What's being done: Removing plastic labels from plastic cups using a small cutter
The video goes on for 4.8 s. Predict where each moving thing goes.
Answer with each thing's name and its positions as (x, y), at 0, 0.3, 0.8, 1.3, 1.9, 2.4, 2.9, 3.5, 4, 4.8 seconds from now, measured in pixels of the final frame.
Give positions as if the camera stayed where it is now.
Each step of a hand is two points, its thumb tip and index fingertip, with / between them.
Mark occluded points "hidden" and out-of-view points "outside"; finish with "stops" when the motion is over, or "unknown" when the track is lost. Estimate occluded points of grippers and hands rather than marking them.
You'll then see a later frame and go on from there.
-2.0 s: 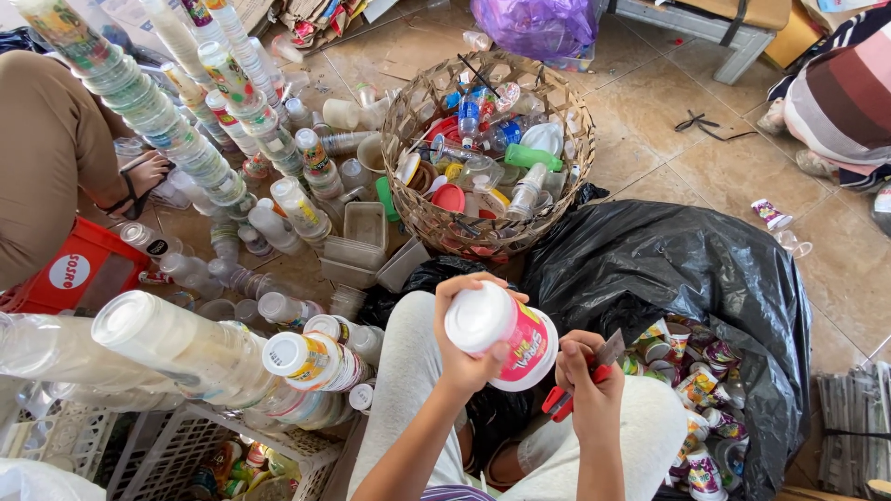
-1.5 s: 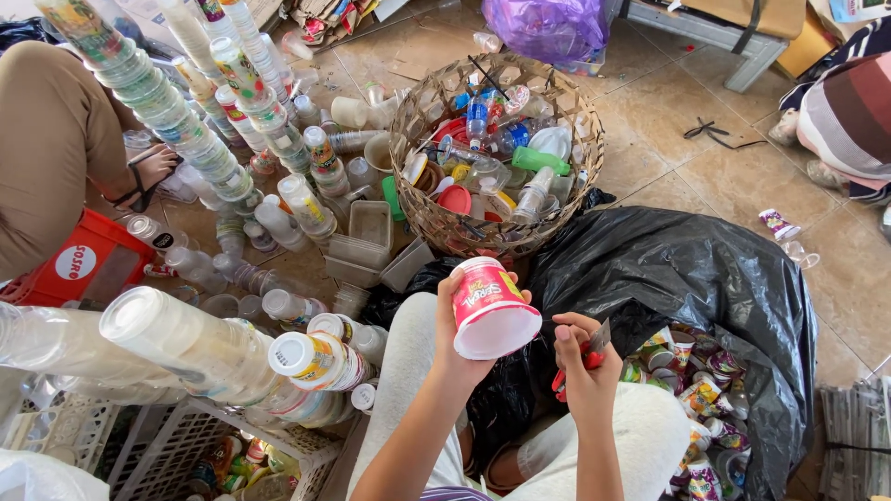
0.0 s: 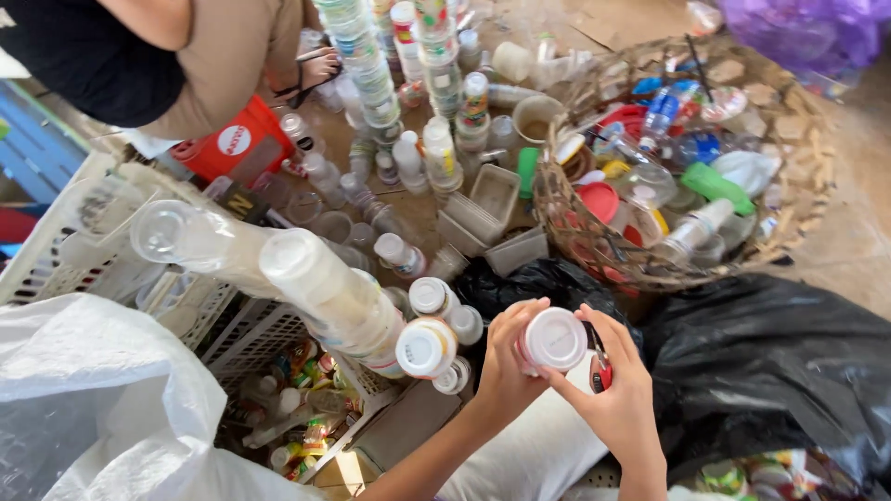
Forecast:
pink and white plastic cup: (551, 342) (511, 287) (417, 240) (416, 266) (528, 452) stops
pink and white plastic cup: hidden hidden hidden hidden hidden hidden (651, 386) (707, 386) (667, 420) (707, 424)
red utility cutter: (599, 362) (576, 312) (448, 278) (481, 311) (456, 286) (656, 359) (670, 414) (729, 413) (734, 491) outside
left hand: (568, 356)/(531, 315) (542, 356)/(510, 336) (521, 370)/(516, 364) (515, 363)/(512, 355) (529, 377)/(527, 372) (575, 402)/(577, 389) (584, 427)/(584, 418) (589, 438)/(588, 428) (633, 371)/(679, 405) (677, 396)/(711, 395)
right hand: (547, 376)/(581, 313) (526, 326)/(547, 271) (429, 301)/(431, 262) (424, 316)/(417, 292) (440, 299)/(438, 264) (689, 314)/(683, 313) (686, 374)/(688, 379) (721, 398)/(732, 406) (708, 452)/(744, 486) (811, 499)/outside

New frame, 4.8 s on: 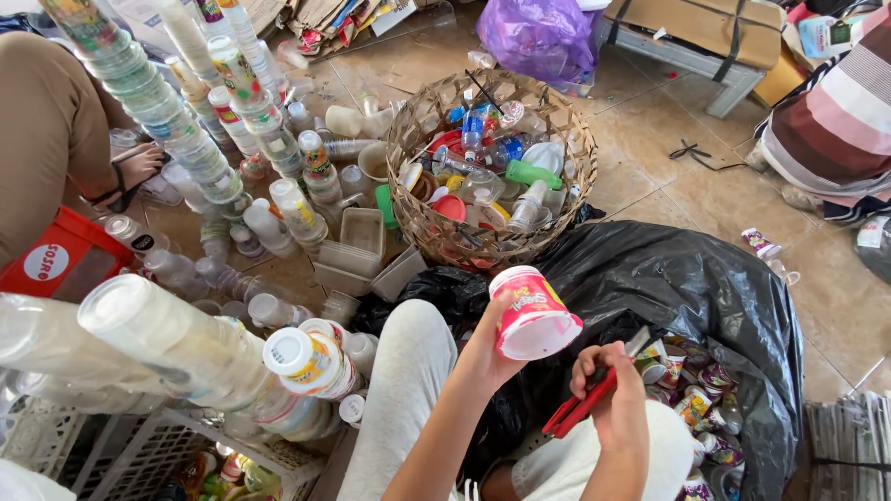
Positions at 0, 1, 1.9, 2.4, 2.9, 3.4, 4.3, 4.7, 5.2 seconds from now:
pink and white plastic cup: (533, 315) (489, 303) (524, 345) (482, 321) (462, 325) (468, 328) (479, 336) (485, 337) (479, 332)
red utility cutter: (594, 390) (572, 396) (572, 409) (549, 389) (533, 391) (529, 397) (547, 398) (547, 395) (540, 388)
left hand: (501, 296)/(534, 293) (475, 318)/(434, 270) (534, 390)/(498, 293) (516, 338)/(472, 283) (483, 323)/(422, 289) (484, 333)/(413, 307) (500, 341)/(430, 304) (512, 343)/(438, 305) (495, 334)/(426, 298)
right hand: (614, 346)/(600, 362) (593, 372)/(571, 326) (589, 372)/(563, 353) (537, 391)/(552, 341) (511, 397)/(529, 360) (510, 396)/(526, 367) (524, 393)/(539, 369) (524, 387)/(538, 362) (518, 380)/(536, 353)

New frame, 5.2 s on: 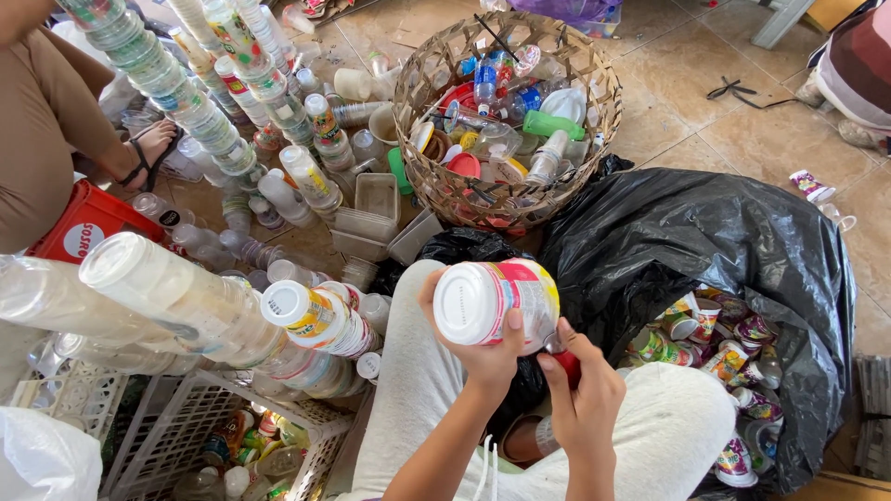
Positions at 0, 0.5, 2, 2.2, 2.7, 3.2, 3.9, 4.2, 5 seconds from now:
pink and white plastic cup: (497, 306) (507, 308) (523, 334) (518, 338) (526, 355) (518, 306) (497, 291) (502, 296) (517, 320)
red utility cutter: (564, 363) (578, 347) (595, 365) (597, 369) (600, 370) (619, 357) (622, 380) (627, 385) (593, 369)
left hand: (513, 308)/(441, 273) (531, 319)/(469, 269) (538, 364)/(504, 283) (530, 368)/(500, 285) (529, 396)/(522, 304) (529, 342)/(485, 247) (472, 298)/(469, 236) (523, 305)/(477, 244) (552, 341)/(487, 274)
right hand: (540, 355)/(559, 327) (556, 348)/(574, 335) (582, 363)/(582, 352) (584, 368)/(582, 362) (598, 368)/(587, 365) (605, 357)/(600, 337) (627, 348)/(607, 329) (636, 353)/(617, 339) (564, 364)/(578, 333)

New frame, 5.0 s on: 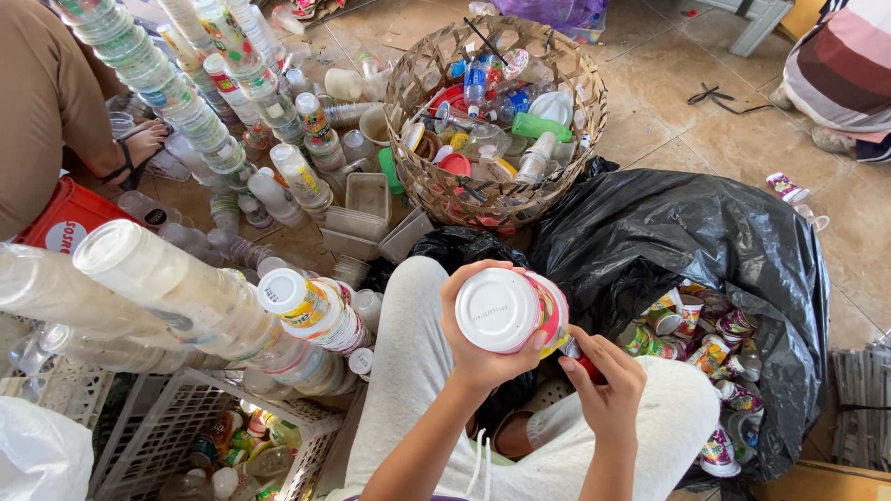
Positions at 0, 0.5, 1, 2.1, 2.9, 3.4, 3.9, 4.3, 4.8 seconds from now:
pink and white plastic cup: (511, 312) (513, 323) (515, 328) (500, 315) (508, 331) (503, 324) (483, 310) (481, 307) (480, 301)
red utility cutter: (583, 362) (589, 363) (588, 366) (568, 345) (573, 353) (567, 353) stops
left hand: (544, 332)/(482, 266) (545, 338)/(480, 277) (545, 348)/(486, 280) (523, 336)/(473, 269) (522, 366)/(497, 281) (515, 356)/(491, 274) (498, 341)/(471, 263) (498, 335)/(469, 262) (502, 319)/(462, 255)
right hand: (555, 357)/(569, 327) (565, 355)/(577, 331) (571, 365)/(579, 339) (566, 346)/(562, 322) (573, 343)/(559, 325) (582, 327)/(554, 314) (537, 343)/(544, 320) (524, 347)/(539, 325) (527, 341)/(546, 335)

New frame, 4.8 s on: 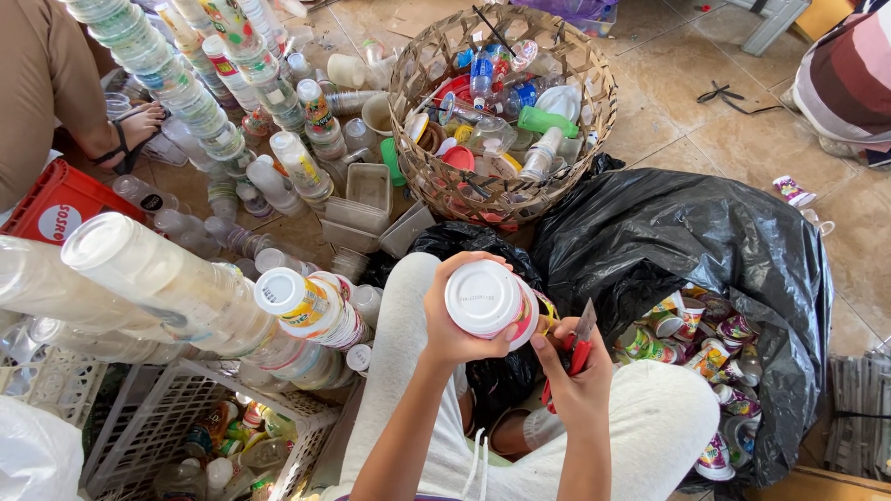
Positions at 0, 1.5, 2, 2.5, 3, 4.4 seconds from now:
pink and white plastic cup: (491, 303) (474, 280) (480, 287) (493, 291) (488, 282) (525, 297)
red utility cutter: (575, 356) (595, 320) (571, 305) (579, 307) (555, 352) (588, 333)
left hand: (514, 322)/(475, 256) (510, 305)/(439, 220) (507, 325)/(436, 222) (525, 342)/(469, 231) (523, 317)/(451, 227) (557, 356)/(473, 239)
right hand: (536, 344)/(556, 338) (557, 289)/(579, 303) (541, 280)/(552, 280) (542, 285)/(561, 285) (573, 332)/(539, 322) (588, 338)/(577, 313)

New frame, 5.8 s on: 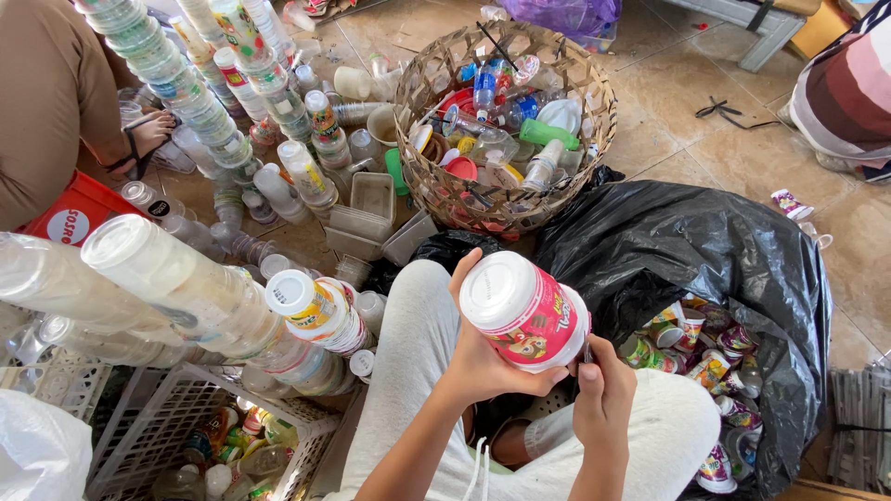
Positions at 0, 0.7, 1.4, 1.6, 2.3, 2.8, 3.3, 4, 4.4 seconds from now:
red utility cutter: (583, 356) (578, 340) (575, 358) (574, 363) (577, 365) (584, 358) (589, 360) (604, 358) (596, 374)
left hand: (557, 374)/(485, 254) (555, 357)/(475, 248) (558, 360)/(471, 253) (555, 365)/(467, 253) (551, 373)/(486, 249) (541, 376)/(473, 241) (526, 352)/(497, 243) (543, 367)/(501, 245) (539, 381)/(477, 246)
right hand: (592, 362)/(574, 339) (581, 344)/(563, 322) (593, 339)/(573, 316) (593, 349)/(571, 321) (594, 355)/(569, 328) (588, 365)/(593, 322) (573, 366)/(586, 329) (594, 360)/(606, 328) (582, 382)/(604, 344)

